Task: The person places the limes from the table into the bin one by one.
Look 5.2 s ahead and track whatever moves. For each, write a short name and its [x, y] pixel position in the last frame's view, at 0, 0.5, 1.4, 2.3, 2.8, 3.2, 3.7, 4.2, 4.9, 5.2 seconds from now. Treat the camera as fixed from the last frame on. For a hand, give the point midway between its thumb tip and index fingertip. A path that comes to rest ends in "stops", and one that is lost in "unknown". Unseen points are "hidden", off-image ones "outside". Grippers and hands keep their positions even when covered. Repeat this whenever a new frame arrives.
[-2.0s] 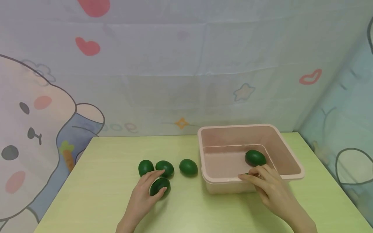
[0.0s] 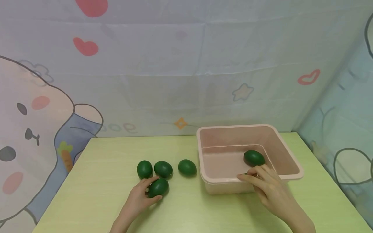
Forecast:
dark green lime: [158, 188] [157, 189] [157, 189] [158, 185] [160, 179] [163, 173] [167, 167] [171, 162] [181, 152] [183, 145]
left hand: [162, 183] [161, 184] [160, 182] [162, 178] [163, 174] [165, 169] [169, 162] [173, 157] [182, 149] [185, 143]

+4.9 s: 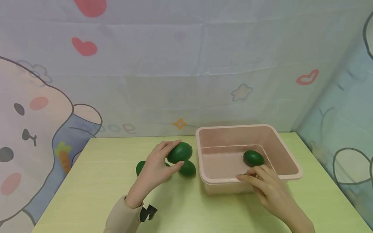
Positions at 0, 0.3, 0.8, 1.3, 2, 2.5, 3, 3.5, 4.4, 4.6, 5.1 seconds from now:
dark green lime: [180, 153] [182, 145] [188, 139] [196, 133] [207, 130] [215, 128] [224, 129] [227, 133] [232, 136] [232, 136] [235, 136]
left hand: [181, 149] [184, 143] [189, 136] [196, 130] [206, 128] [214, 125] [222, 126] [225, 129] [230, 131] [230, 131] [233, 133]

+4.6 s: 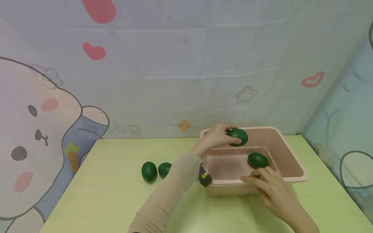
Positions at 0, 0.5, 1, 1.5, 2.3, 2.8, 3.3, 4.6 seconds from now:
dark green lime: [237, 137] [240, 138] [243, 139] [241, 144] [243, 166] stops
left hand: [235, 133] [238, 134] [240, 137] [239, 142] [239, 139] [240, 133] [241, 127] [224, 133]

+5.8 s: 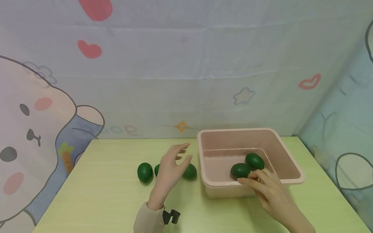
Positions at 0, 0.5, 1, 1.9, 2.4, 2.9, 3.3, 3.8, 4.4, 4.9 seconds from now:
left hand: [190, 147] [173, 151] [163, 152] [143, 154] [141, 159] [145, 161] [146, 162] [147, 163] [146, 164] [141, 163]

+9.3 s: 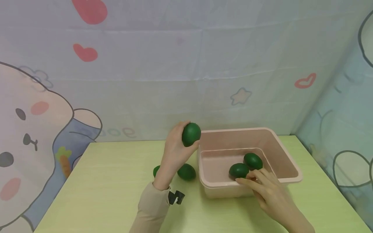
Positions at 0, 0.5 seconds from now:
dark green lime: [191, 135] [201, 129]
left hand: [193, 130] [202, 126]

